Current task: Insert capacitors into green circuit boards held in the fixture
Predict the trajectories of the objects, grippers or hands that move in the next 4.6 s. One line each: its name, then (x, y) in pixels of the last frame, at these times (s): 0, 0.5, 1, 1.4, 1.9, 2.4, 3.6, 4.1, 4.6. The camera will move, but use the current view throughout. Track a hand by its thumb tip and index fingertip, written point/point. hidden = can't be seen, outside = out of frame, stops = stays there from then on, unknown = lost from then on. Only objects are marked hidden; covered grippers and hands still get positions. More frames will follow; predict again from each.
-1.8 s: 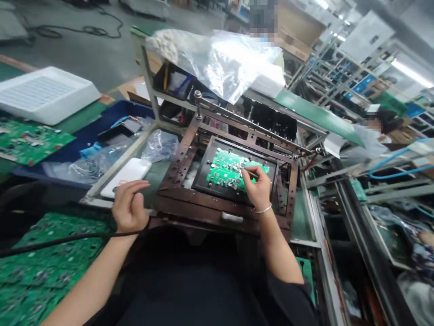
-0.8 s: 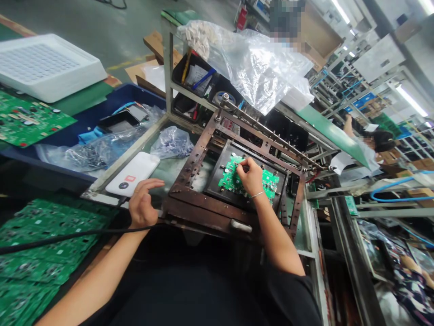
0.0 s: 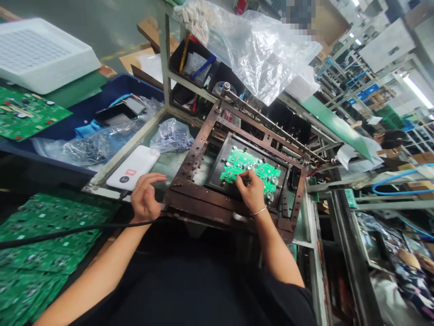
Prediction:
thin metal pick tool: (244, 176) (236, 176) (238, 176) (273, 188) (265, 188) (267, 188) (271, 170) (313, 209) hidden
left hand: (150, 188)/(165, 182) (150, 187)/(166, 182) (151, 187)/(166, 182) (155, 186)/(169, 181) (156, 184)/(170, 180) (156, 184)/(169, 181) (157, 184)/(169, 181) (160, 183)/(173, 181) (159, 187)/(171, 181)
right hand: (238, 177)/(239, 180) (233, 176)/(234, 179) (237, 175)/(238, 179) (268, 187)/(269, 190) (262, 187)/(262, 190) (264, 186)/(264, 190) (268, 170)/(268, 173) (317, 205)/(318, 207) unknown

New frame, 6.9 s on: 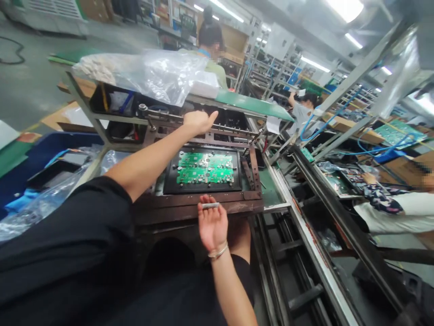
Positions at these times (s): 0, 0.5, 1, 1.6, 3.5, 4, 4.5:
brown metal fixture with circuit board: (202, 170) (218, 181) (293, 206) (307, 209) hidden (355, 242) (365, 258)
left hand: (216, 114)/(203, 124) (232, 116)/(219, 131) unknown
right hand: (220, 206)/(212, 201) (252, 231)/(243, 225) (351, 248)/(342, 253) (349, 218)/(347, 223) unknown

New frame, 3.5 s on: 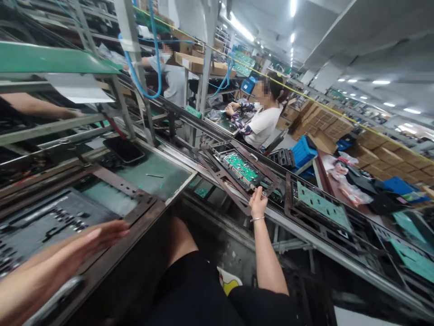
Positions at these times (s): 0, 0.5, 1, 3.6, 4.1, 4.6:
brown metal fixture with circuit board: hidden (251, 168) (257, 175) hidden hidden hidden

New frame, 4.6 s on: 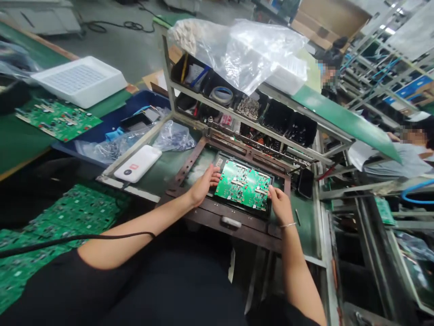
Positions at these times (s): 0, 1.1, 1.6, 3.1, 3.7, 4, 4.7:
left hand: (212, 163)/(221, 170) (214, 166)/(221, 172) (215, 168)/(220, 174) (218, 175)/(222, 180) (224, 183)/(223, 184) (225, 186)/(224, 186) (227, 189)/(225, 186)
right hand: (270, 186)/(266, 194) (264, 183)/(262, 192) (259, 183)/(264, 191) (265, 187)/(265, 191) stops

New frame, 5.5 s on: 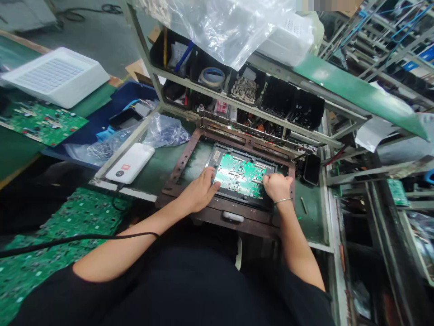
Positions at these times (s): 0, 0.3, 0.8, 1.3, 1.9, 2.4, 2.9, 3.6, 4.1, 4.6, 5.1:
left hand: (218, 182)/(217, 177) (214, 184)/(215, 178) (216, 185)/(217, 182) (206, 187)/(213, 179) (205, 186)/(212, 182) (218, 168)/(215, 164) (215, 165)/(219, 166) (216, 164)/(221, 159) (228, 166)/(234, 162) (231, 169)/(233, 165) (231, 168)/(233, 165)
right hand: (267, 177)/(268, 184) (274, 180)/(270, 178) (250, 200)/(253, 199) (244, 195)/(250, 201) (215, 189)/(221, 192) (227, 181)/(225, 168) (227, 181)/(225, 169) (226, 148)/(232, 151) (254, 159)/(256, 161) (253, 161)/(252, 161) (257, 161)/(256, 156)

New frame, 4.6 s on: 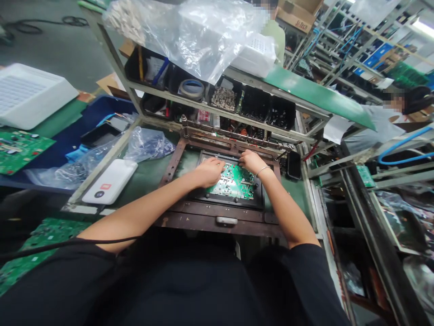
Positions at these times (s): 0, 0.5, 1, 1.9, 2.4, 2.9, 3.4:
left hand: (220, 174)/(221, 171) (219, 174)/(221, 171) (219, 175)/(222, 172) (130, 137)/(132, 139) (157, 153)/(163, 146) (161, 152)/(159, 151) (145, 139)/(143, 140)
right hand: (240, 164)/(239, 164) (244, 164)/(242, 159) (255, 185)/(256, 186) (246, 217)/(241, 218) (244, 213)/(240, 216) (243, 212)/(239, 215) (240, 211)/(237, 214)

